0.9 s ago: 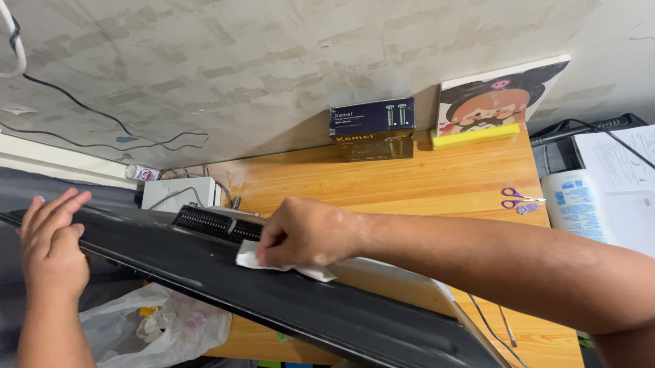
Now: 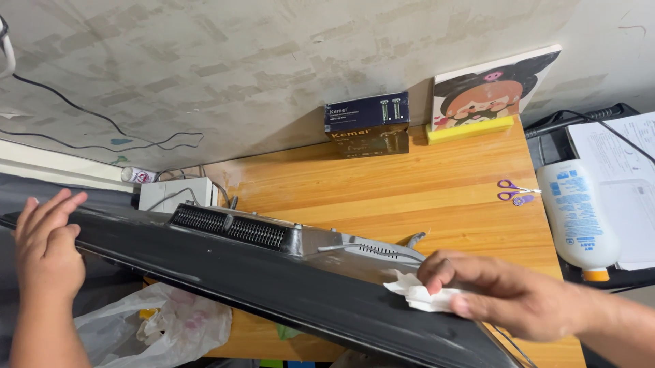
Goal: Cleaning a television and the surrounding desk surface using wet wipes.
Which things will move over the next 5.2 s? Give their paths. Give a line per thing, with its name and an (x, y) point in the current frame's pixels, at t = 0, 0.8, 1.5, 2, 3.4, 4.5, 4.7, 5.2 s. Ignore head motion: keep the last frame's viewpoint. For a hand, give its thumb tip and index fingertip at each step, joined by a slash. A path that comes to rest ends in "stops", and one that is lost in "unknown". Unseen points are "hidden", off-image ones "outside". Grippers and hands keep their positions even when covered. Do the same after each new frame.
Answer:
black flat-screen television: (256, 274) (260, 274) (258, 274) (259, 282) (274, 250) (267, 238) (271, 239) (286, 214)
white wet wipe: (422, 293) (309, 268) (371, 258) (368, 267) (534, 270) (501, 335) (504, 341) (516, 311)
left hand: (70, 231)/(83, 202) (191, 261)/(181, 222) (192, 278)/(203, 231) (196, 271)/(209, 225) outside/(63, 197) (39, 157)/(83, 131) (54, 144)/(95, 120) (123, 134)/(135, 124)
right hand: (455, 303)/(432, 298) (389, 282)/(322, 276) (393, 260)/(371, 265) (411, 268)/(379, 271) (557, 326)/(564, 285) outside/(550, 359) outside outside/(558, 348)

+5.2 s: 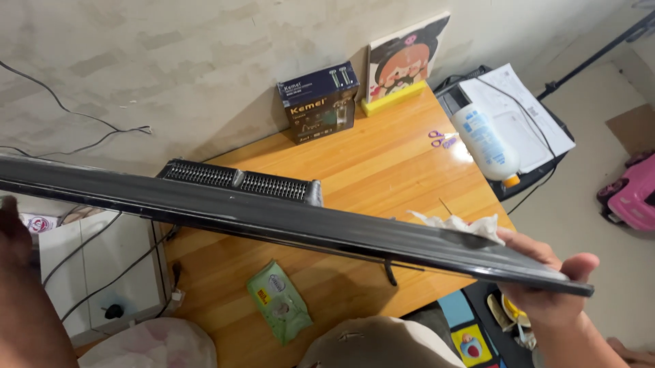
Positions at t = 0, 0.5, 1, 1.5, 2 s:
black flat-screen television: (251, 213) (230, 235) (235, 244) (251, 264) (266, 249)
white wet wipe: (466, 226) (421, 241) (422, 252) (420, 258) (431, 255)
right hand: (580, 261)/(500, 241) (527, 252)/(436, 246) (520, 253)/(438, 258) (497, 273)/(434, 259) (514, 294)/(438, 251)

